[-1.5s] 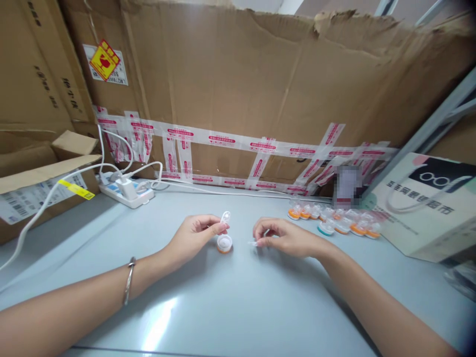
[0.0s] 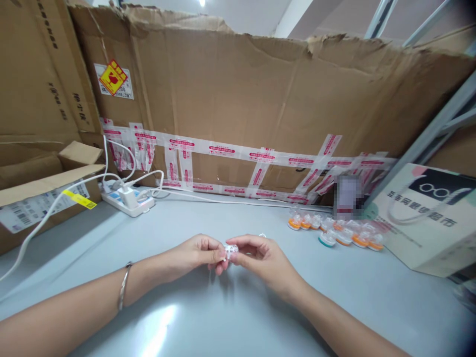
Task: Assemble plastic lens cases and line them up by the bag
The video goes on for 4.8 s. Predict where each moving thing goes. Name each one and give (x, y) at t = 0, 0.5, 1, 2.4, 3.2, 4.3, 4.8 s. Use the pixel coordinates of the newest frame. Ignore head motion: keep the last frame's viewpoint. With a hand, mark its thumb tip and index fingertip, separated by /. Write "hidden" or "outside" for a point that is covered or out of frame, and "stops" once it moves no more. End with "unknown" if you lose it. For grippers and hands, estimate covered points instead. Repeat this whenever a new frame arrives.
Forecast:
white plastic lens holder stem: (227, 253) (230, 246) (227, 250) (226, 246) (220, 234) (227, 243) (225, 243)
small white lens basket flap: (233, 250) (235, 243) (232, 249) (232, 246) (225, 233) hidden hidden
small white lens basket flap: (262, 236) hidden hidden hidden (258, 238) (235, 243) (233, 242)
left hand: (229, 254)/(225, 272) (229, 250)/(232, 247) (228, 253)/(229, 242) (226, 252)/(230, 238) (222, 238)/(224, 230) (224, 245)/(232, 239) (224, 248)/(230, 240)
right hand: (229, 255)/(226, 246) (234, 247)/(232, 238) (233, 255)/(229, 244) (229, 246)/(230, 248) (258, 241)/(254, 234) (239, 243)/(230, 237) (238, 241)/(230, 237)

